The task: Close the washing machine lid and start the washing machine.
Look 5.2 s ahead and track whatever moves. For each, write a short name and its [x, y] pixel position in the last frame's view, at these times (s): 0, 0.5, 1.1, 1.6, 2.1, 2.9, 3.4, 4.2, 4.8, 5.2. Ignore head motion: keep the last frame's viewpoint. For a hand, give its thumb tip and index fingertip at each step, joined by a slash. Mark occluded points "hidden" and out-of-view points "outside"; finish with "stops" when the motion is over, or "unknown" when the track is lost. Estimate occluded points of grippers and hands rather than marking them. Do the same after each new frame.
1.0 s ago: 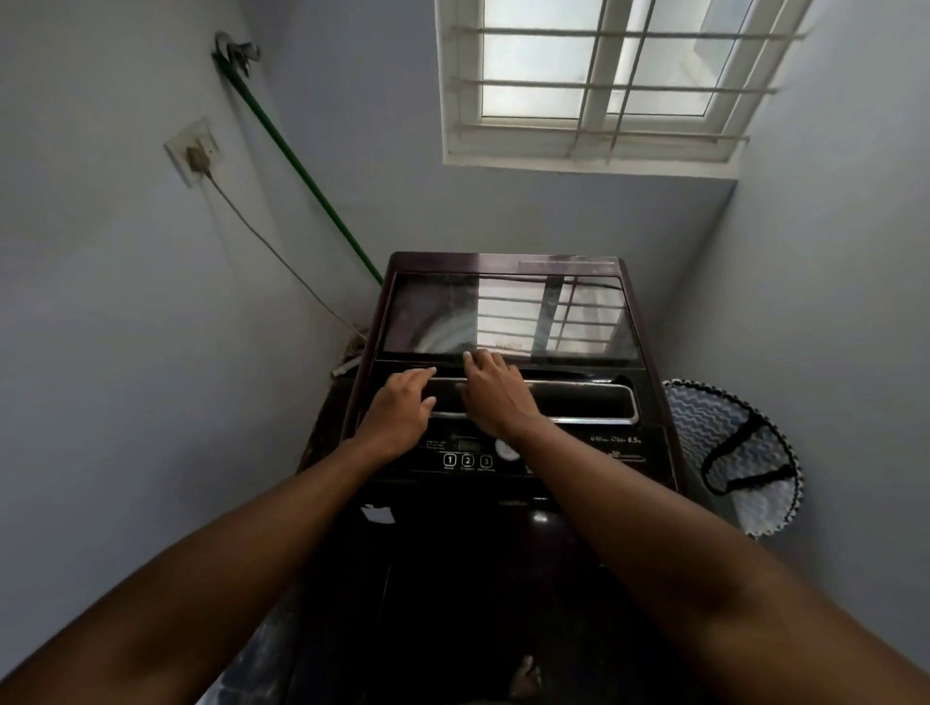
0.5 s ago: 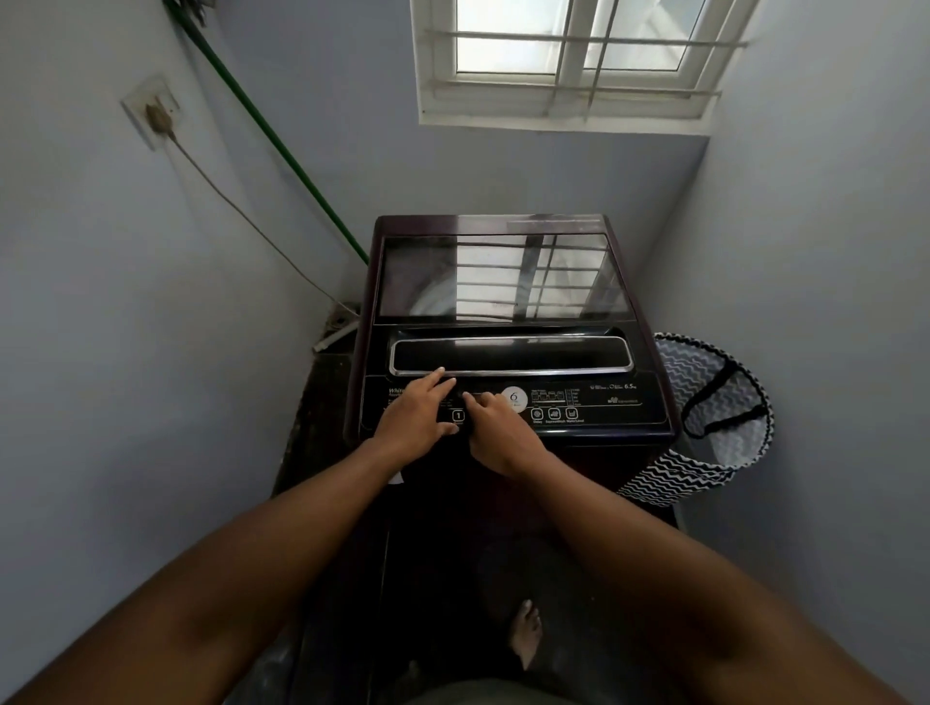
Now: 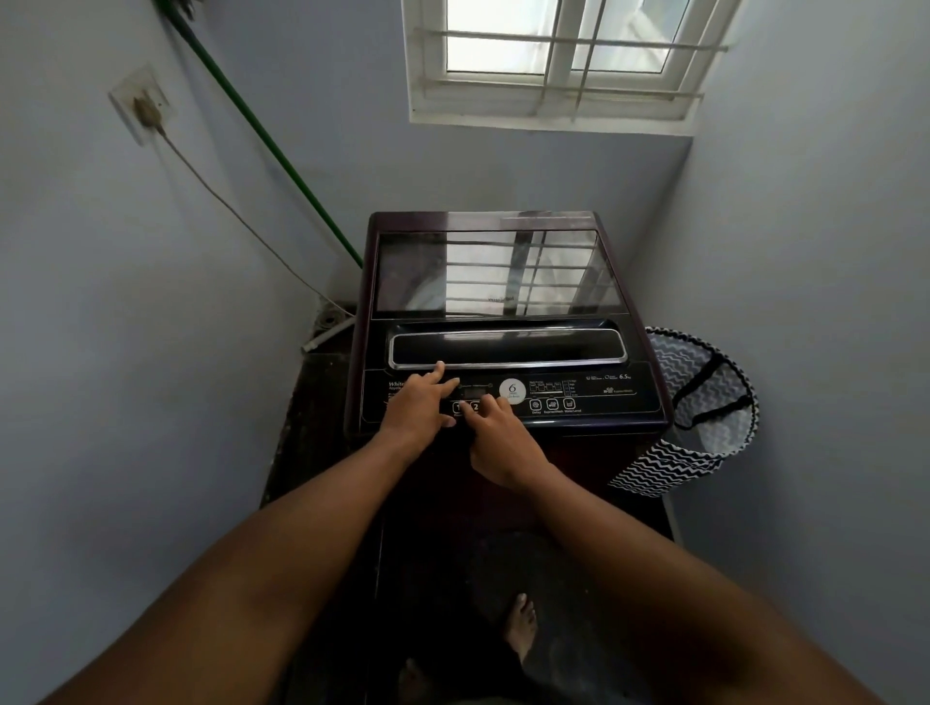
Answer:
left hand: [449, 421]/[455, 373] [450, 416]/[456, 371] [451, 418]/[456, 373] [454, 422]/[462, 362] [471, 430]/[469, 374] [470, 428]/[470, 374] [469, 417]/[472, 373] [474, 429]/[472, 372] [489, 421]/[485, 373] [486, 408]/[482, 377]
right hand: [472, 445]/[465, 397] [467, 445]/[462, 401] [477, 453]/[468, 401] [484, 456]/[478, 398] [490, 450]/[480, 395] [487, 440]/[477, 393] [474, 422]/[477, 404] [493, 438]/[486, 394] [496, 424]/[490, 396] [493, 429]/[497, 426]

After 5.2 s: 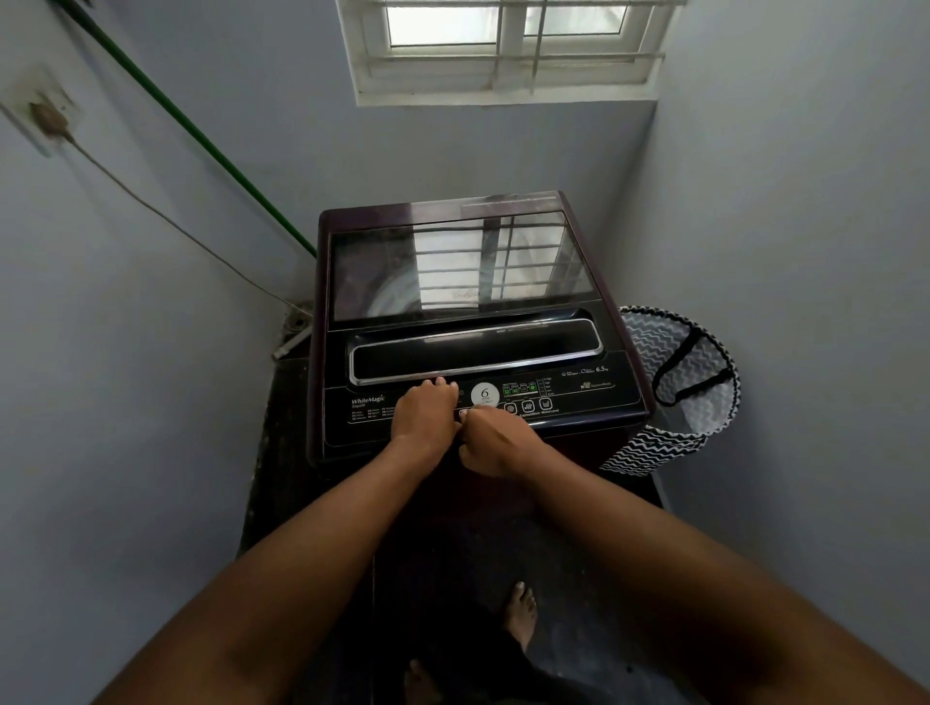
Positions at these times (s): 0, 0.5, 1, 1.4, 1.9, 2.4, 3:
left hand: [457, 418]/[452, 385] [449, 416]/[451, 381] [473, 433]/[453, 376] [473, 395]/[454, 387] [467, 370]/[447, 333] [456, 366]/[438, 327] [458, 364]/[439, 325]
right hand: [466, 442]/[471, 437] [466, 442]/[462, 427] [491, 424]/[489, 413] [491, 395]/[498, 362] [510, 366]/[529, 322] stops

